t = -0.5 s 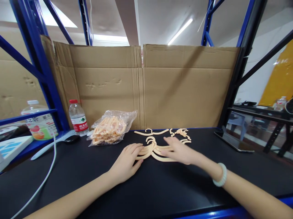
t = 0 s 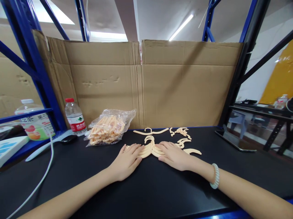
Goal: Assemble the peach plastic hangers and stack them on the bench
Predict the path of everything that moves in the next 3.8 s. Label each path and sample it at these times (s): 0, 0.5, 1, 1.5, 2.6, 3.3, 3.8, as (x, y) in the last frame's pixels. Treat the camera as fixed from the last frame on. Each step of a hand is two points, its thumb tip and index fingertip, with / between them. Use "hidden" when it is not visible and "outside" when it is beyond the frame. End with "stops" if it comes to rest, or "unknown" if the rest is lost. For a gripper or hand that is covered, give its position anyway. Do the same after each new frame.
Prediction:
peach plastic hanger: (150, 133) (150, 133) (152, 132) (151, 129) (144, 138) (144, 141) (146, 142)
peach hanger end piece: (173, 131) (173, 132) (173, 132) (174, 126) (180, 129) (176, 135) (175, 135)
left hand: (140, 158)/(145, 148) (138, 142)/(142, 137) (144, 134)/(145, 132) (146, 131)/(145, 129) (134, 147)/(137, 142) (135, 148)/(137, 146) (135, 149)/(138, 147)
right hand: (159, 157)/(155, 147) (169, 135)/(166, 133) (175, 133)/(170, 134) (174, 126)/(171, 127) (173, 138)/(175, 137) (172, 139)/(174, 143) (170, 141)/(173, 144)

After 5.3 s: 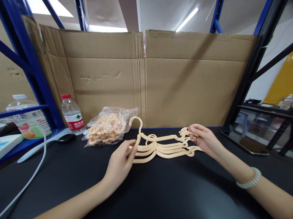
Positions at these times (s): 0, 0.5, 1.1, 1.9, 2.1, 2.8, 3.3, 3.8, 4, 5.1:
peach plastic hanger: (146, 137) (157, 153) (160, 155) (157, 149) (157, 149) (157, 149) (157, 148) stops
stack of peach plastic hangers: (156, 150) (156, 150) (158, 146) (156, 143) (156, 143) (156, 143) (156, 143) (155, 141) stops
peach hanger end piece: (185, 136) (198, 159) (196, 153) (189, 146) (189, 147) (188, 147) (191, 147) (195, 146) stops
left hand: (137, 148)/(138, 144) (145, 160)/(147, 158) (141, 162)/(149, 162) (139, 158)/(147, 154) (139, 159)/(149, 154) (141, 160)/(149, 153) (146, 167)/(146, 149) (146, 163)/(143, 144) (144, 162)/(145, 147) (144, 161)/(146, 148)
right hand: (191, 129)/(190, 130) (203, 157)/(200, 154) (199, 152)/(202, 152) (190, 151)/(186, 138) (186, 155)/(180, 136) (184, 152)/(179, 139) (176, 153)/(175, 139) (175, 149)/(173, 137) (175, 149)/(170, 146) (173, 150)/(168, 144)

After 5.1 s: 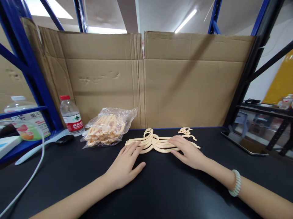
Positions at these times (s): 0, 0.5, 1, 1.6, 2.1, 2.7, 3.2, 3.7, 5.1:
peach plastic hanger: (154, 148) (156, 149) (156, 149) (156, 149) (156, 149) (156, 149) (156, 149) (156, 150) (169, 147)
peach hanger end piece: (195, 146) (193, 147) (193, 147) (193, 147) (193, 147) (193, 147) (193, 147) (194, 149) (204, 152)
peach hanger end piece: hidden (188, 133) (190, 133) (195, 133) (199, 129) (151, 133) (137, 153) (124, 141) (116, 142)
left hand: (143, 162)/(145, 148) (139, 153)/(139, 141) (140, 155)/(140, 142) (139, 155)/(140, 142) (139, 156)/(141, 143) (150, 159)/(149, 149) (146, 159)/(145, 159) (133, 147)/(133, 153) (134, 148)/(132, 150)
right hand: (172, 150)/(167, 144) (170, 153)/(168, 140) (191, 133)/(190, 132) (201, 135)/(198, 136) (203, 127)/(200, 127) (159, 145)/(161, 142) (142, 160)/(149, 159) (163, 149)/(163, 149) (171, 146)/(171, 140)

